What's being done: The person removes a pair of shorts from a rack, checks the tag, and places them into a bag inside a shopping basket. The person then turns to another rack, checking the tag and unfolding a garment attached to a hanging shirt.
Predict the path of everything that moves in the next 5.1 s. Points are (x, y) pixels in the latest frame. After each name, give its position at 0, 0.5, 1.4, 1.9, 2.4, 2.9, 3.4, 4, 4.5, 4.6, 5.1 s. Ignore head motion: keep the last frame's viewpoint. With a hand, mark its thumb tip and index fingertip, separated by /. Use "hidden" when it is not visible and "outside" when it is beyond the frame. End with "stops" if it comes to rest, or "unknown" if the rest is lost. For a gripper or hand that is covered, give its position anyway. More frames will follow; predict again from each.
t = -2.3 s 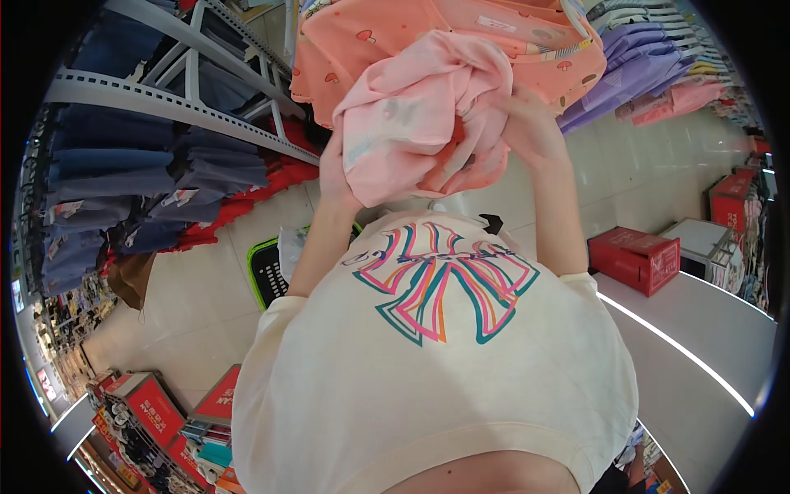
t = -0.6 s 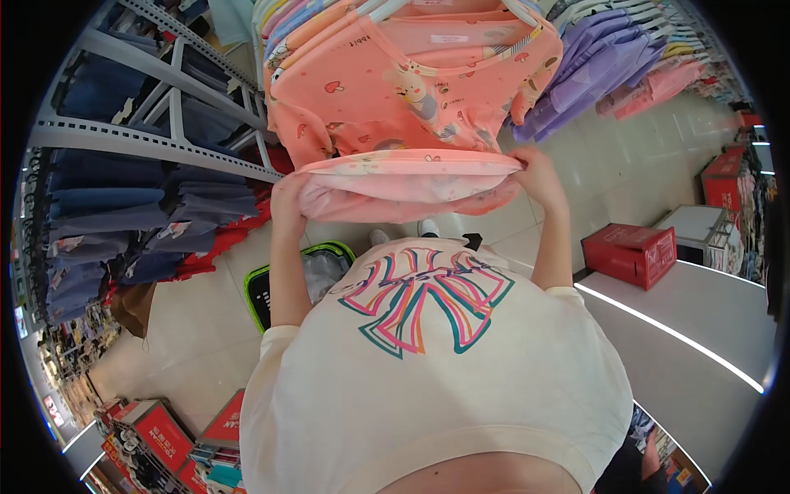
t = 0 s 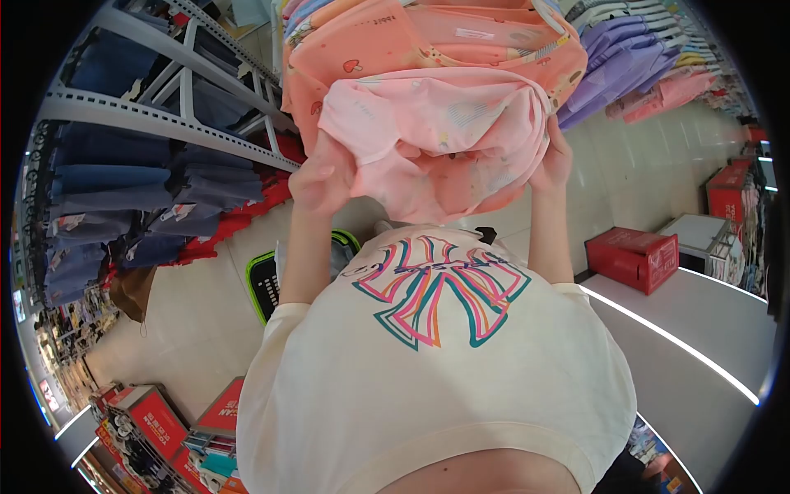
peach cartoon-print shirt: (432, 117) (407, 114) (398, 123) (396, 118) (414, 107) (401, 87) (399, 99) (389, 107) (388, 112) (389, 110) (382, 99)
left hand: (329, 167)/(347, 101) (322, 190)/(330, 118) (353, 188)/(362, 161) (362, 177)/(365, 153) (315, 128)/(330, 118) (346, 123)/(358, 115) (333, 131)/(349, 134) (311, 161)/(326, 146) (312, 161)/(313, 155) (316, 166)/(304, 155) (278, 158)/(300, 140)
right hand: (559, 121)/(536, 99) (550, 114)/(516, 90) (470, 163)/(471, 149) (431, 189)/(427, 160) (480, 153)/(478, 138) (417, 154)/(437, 86) (409, 143)/(407, 139) (429, 116)/(411, 117) (433, 118)/(412, 117) (436, 121)/(412, 117) (424, 130)/(403, 122)

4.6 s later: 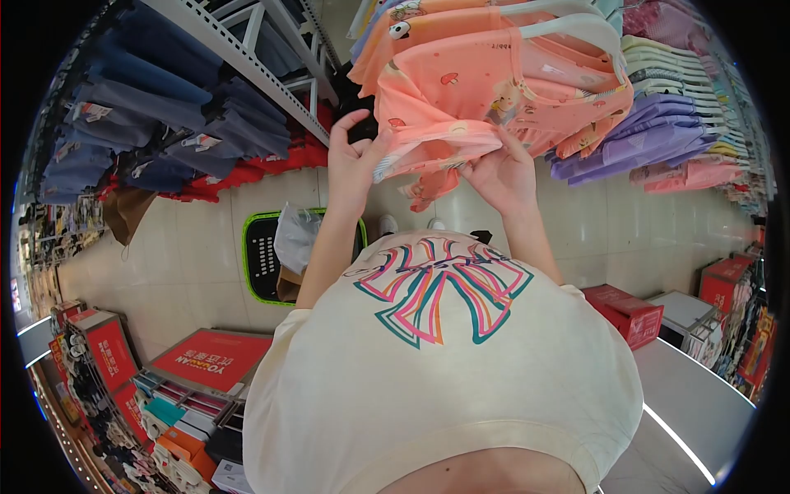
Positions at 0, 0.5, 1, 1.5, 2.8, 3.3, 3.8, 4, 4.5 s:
peach cartoon-print shirt: (467, 106) (465, 94) (464, 84) (468, 72) (470, 76) (464, 89) (464, 92) (465, 93) (467, 100)
left hand: (384, 133)/(370, 120) (351, 111)/(378, 102) (381, 123)/(376, 89) (361, 105)/(377, 82) (368, 96)/(380, 67) (368, 105)/(390, 93) (358, 114)/(371, 99) (359, 123)/(362, 111) (320, 121)/(322, 113)
right hand: (503, 131)/(483, 120) (491, 135)/(471, 122) (477, 130)/(460, 109) (482, 123)/(468, 93) (494, 102)/(473, 82) (471, 115)/(452, 97) (456, 143)/(458, 131) (474, 142)/(476, 131) (492, 160)/(491, 151)

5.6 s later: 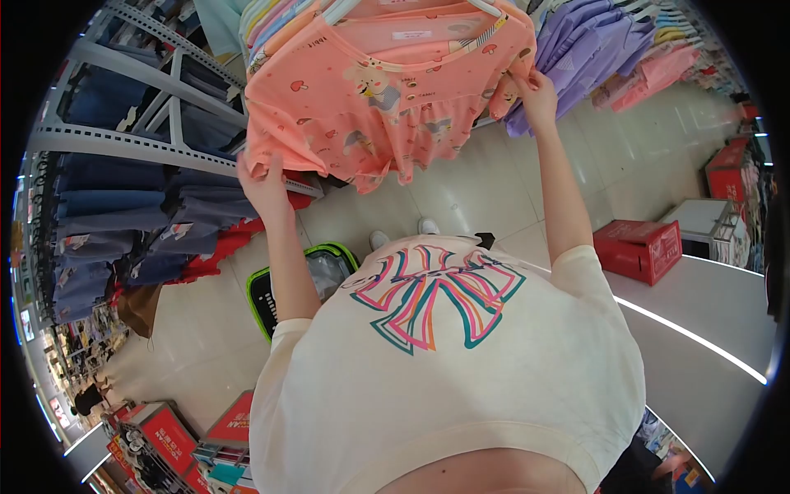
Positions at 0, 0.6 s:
peach cartoon-print shirt: (389, 105) (408, 122)
left hand: (273, 156)/(249, 152) (263, 155)/(266, 151)
right hand: (515, 76)/(526, 71) (549, 112)/(540, 110)

